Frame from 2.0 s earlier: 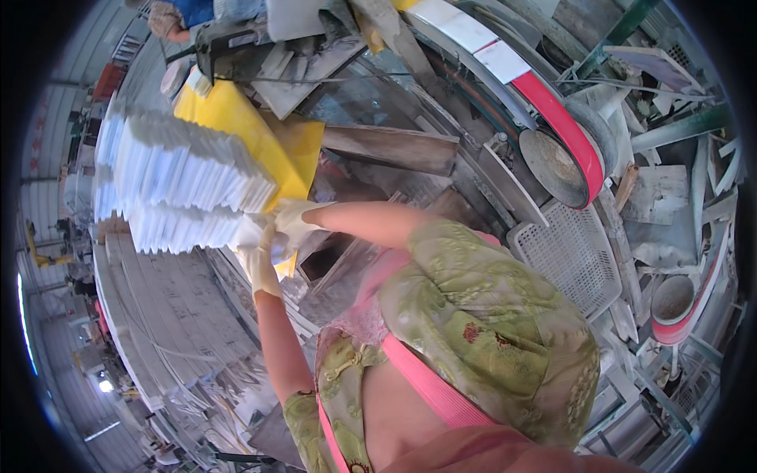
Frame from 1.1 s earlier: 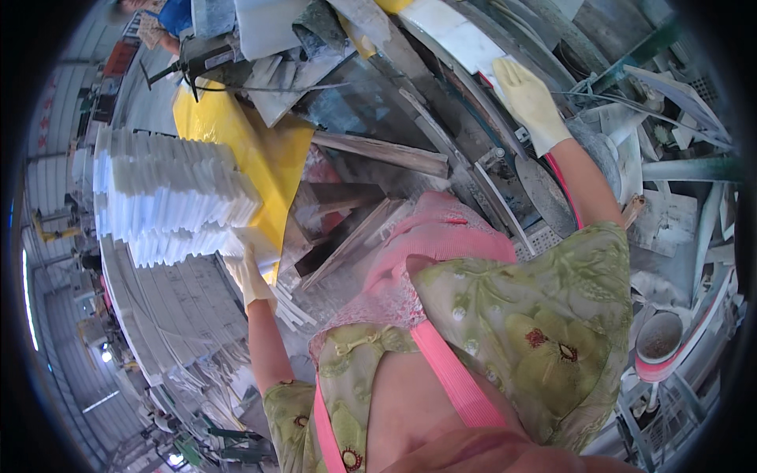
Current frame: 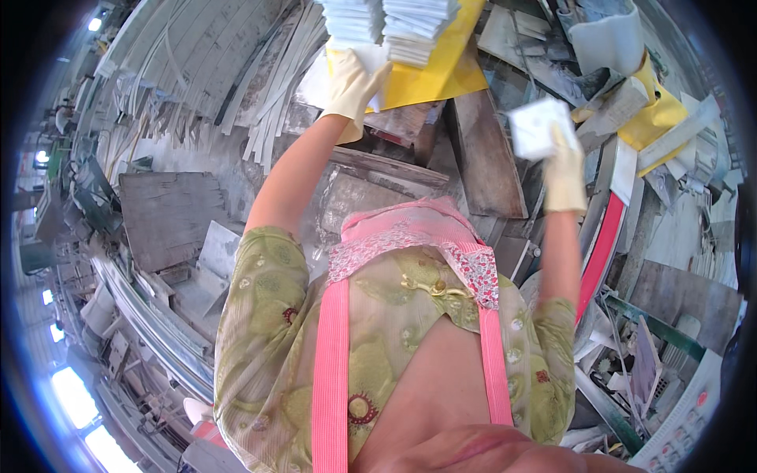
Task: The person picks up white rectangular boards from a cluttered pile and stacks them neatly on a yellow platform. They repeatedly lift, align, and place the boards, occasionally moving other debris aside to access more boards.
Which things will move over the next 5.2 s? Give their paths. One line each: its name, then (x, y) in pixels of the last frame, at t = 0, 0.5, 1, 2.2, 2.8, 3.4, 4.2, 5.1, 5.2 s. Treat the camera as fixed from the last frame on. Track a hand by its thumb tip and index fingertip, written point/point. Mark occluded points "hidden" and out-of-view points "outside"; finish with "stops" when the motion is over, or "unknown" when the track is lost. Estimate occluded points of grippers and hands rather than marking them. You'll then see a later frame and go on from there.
stack of white marble tiles: (361, 61) (360, 67) (362, 72) (355, 71) (358, 72) (349, 65) (374, 67) (373, 82) (360, 84)
white square marble tile: (539, 128) (387, 72) hidden hidden hidden hidden hidden hidden hidden
white square marble tile: hidden hidden hidden (605, 198) (600, 235) (609, 198) (421, 69) hidden hidden
left hand: (389, 71)/(351, 49) (382, 64)/(358, 45) (380, 73)/(345, 51) (370, 73)/(328, 46) (371, 65)/(339, 50) (382, 75)/(348, 56) (396, 72)/(356, 60) (379, 100)/(359, 48) (367, 105)/(356, 47)
right hand: (557, 124)/(549, 113) (393, 56)/(379, 55) (579, 138)/(567, 133) (594, 199)/(611, 195) (594, 242)/(608, 228) (609, 206)/(613, 198) (402, 67)/(405, 72) (333, 126)/(347, 107) (339, 124)/(350, 106)

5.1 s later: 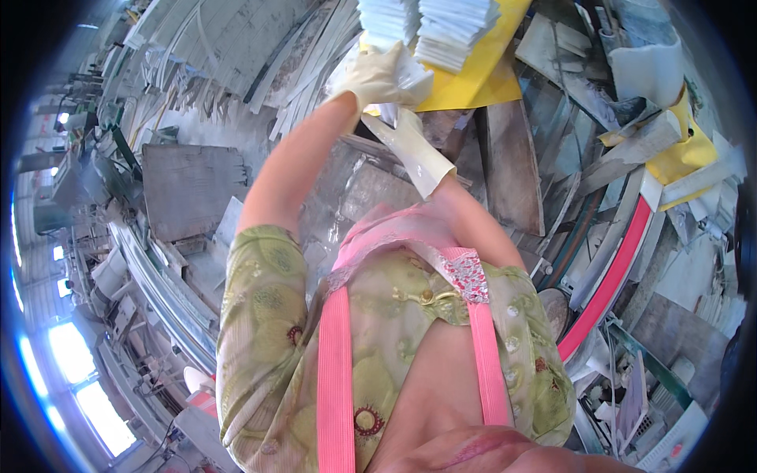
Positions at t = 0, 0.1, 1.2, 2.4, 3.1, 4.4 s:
stack of white marble tiles: (405, 83) (391, 83) (382, 85) (420, 91) (330, 55) outside
left hand: (409, 102)/(393, 46) (396, 105)/(390, 45) (370, 66)/(341, 66) (397, 119)/(406, 60) (304, 75)/(336, 30) outside
right hand: (360, 123)/(376, 104) (366, 122)/(379, 104) (417, 59)/(402, 56) (442, 85)/(442, 87) (354, 40)/(350, 42) outside

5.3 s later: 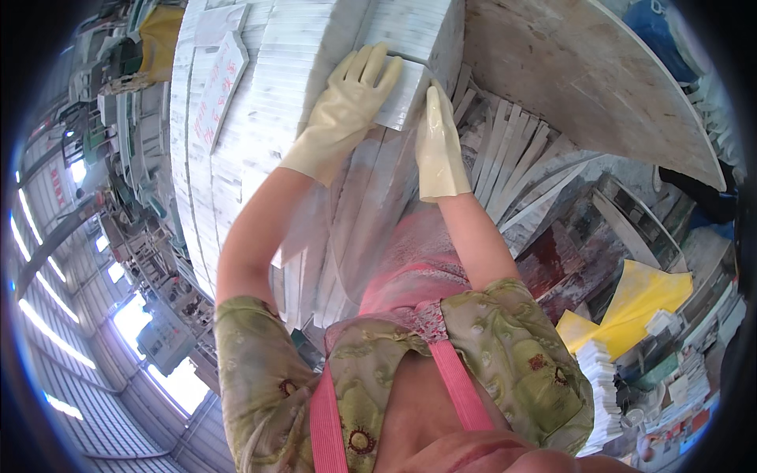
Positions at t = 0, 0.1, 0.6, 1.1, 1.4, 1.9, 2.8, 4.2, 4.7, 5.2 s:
left hand: (369, 99)/(397, 59) (373, 97)/(394, 59) (382, 143)/(380, 101) (383, 149)/(375, 107) (383, 150)/(373, 112) (369, 107)/(378, 107) (355, 231)/(367, 221) (323, 235)/(338, 224) (334, 241)/(339, 224) (334, 238)/(341, 228)
right hand: (437, 92)/(427, 79) (445, 94)/(436, 81) (452, 64)/(456, 50) (428, 62)/(455, 32) (430, 61)/(459, 30) (372, 122)/(433, 73) (473, 40)/(458, 32) (378, 84)/(388, 30) (491, 98)/(517, 73) (444, 81)/(469, 61)

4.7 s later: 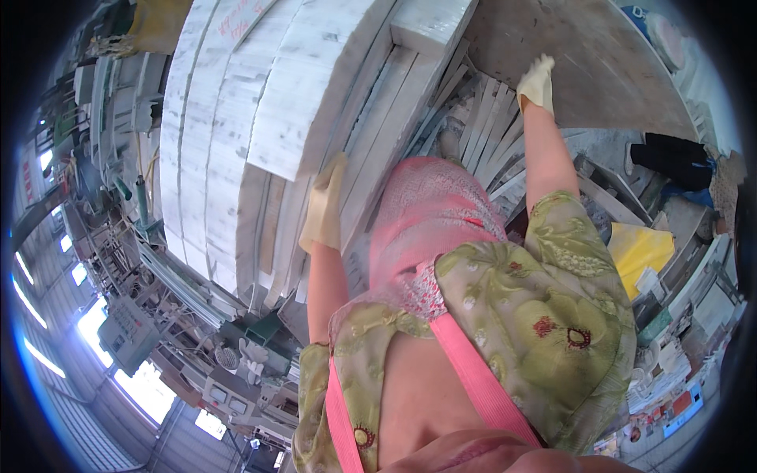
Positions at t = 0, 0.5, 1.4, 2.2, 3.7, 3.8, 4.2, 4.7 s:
left hand: (343, 168)/(344, 158) (341, 166)/(344, 164) (344, 167)/(348, 159) (372, 189)/(364, 162) (405, 258)/(407, 249) (439, 289)/(445, 276) (482, 368)/(484, 366) (510, 401)/(524, 393)
right hand: (498, 51)/(518, 37) (456, 35)/(477, 24) (456, 22)/(472, 15) (509, 109)/(507, 88) (473, 332)/(475, 328) (467, 333)/(468, 327) (460, 353)/(458, 350) (517, 396)/(515, 389)

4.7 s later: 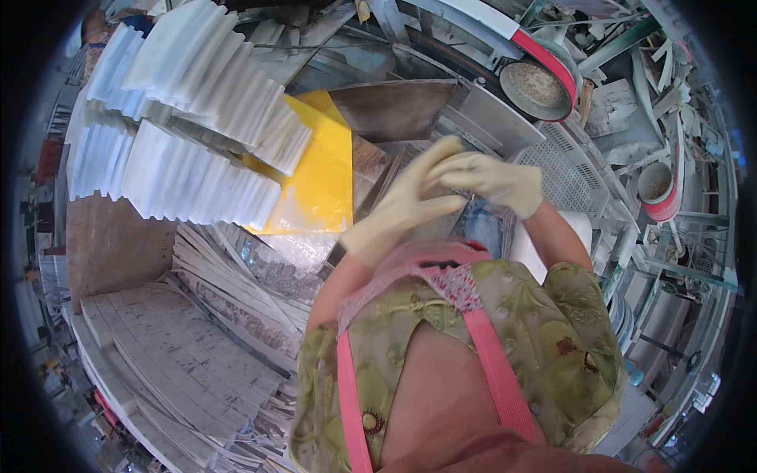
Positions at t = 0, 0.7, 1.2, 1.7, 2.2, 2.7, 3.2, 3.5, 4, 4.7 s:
small bunch of white marble tiles: (503, 26) (505, 34) (499, 16) (483, 17) (478, 0) (318, 155) (334, 180) (328, 191) (336, 178) (320, 180)
left hand: (457, 199)/(448, 150) (434, 97)/(428, 98) (443, 79)/(437, 82) (412, 125)/(409, 124) (424, 133)/(420, 130) (300, 182)/(299, 193) (307, 191)/(294, 205) (300, 206)/(290, 219) (302, 202)/(297, 215) (298, 196)/(291, 210)
right hand: (439, 177)/(426, 187) (511, 50)/(500, 25) (503, 26)/(492, 8) (488, 32)/(473, 6) (468, 1)/outside (309, 179)/(304, 170) (424, 46)/(409, 46) outside outside (421, 6)/outside

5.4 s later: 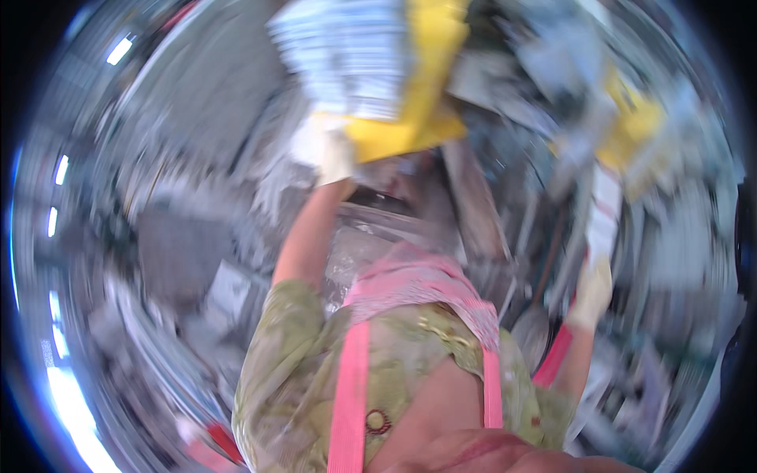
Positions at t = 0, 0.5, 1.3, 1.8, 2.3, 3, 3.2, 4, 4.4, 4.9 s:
small bunch of white marble tiles: (334, 132) (331, 130) (341, 133) (362, 134) (360, 131) stops
white square marble tiles: (598, 258) (600, 233) (423, 152) (371, 151) hidden hidden hidden hidden hidden hidden
white square marble tile: hidden hidden hidden hidden (602, 209) (597, 247) (596, 248) (593, 255) (592, 260) (590, 266)
left hand: (337, 130)/(333, 131) (343, 133)/(339, 140) (358, 131)/(354, 143) (373, 127)/(369, 139) (374, 136)/(360, 133) stops
right hand: (590, 263)/(595, 258) (590, 254)/(607, 224) (431, 144)/(429, 142) (376, 138)/(369, 126) (536, 178)/(537, 169) (588, 234)/(599, 232) (588, 236)/(598, 233) (585, 241)/(597, 240) (584, 245)/(596, 243) (585, 248)/(595, 246)

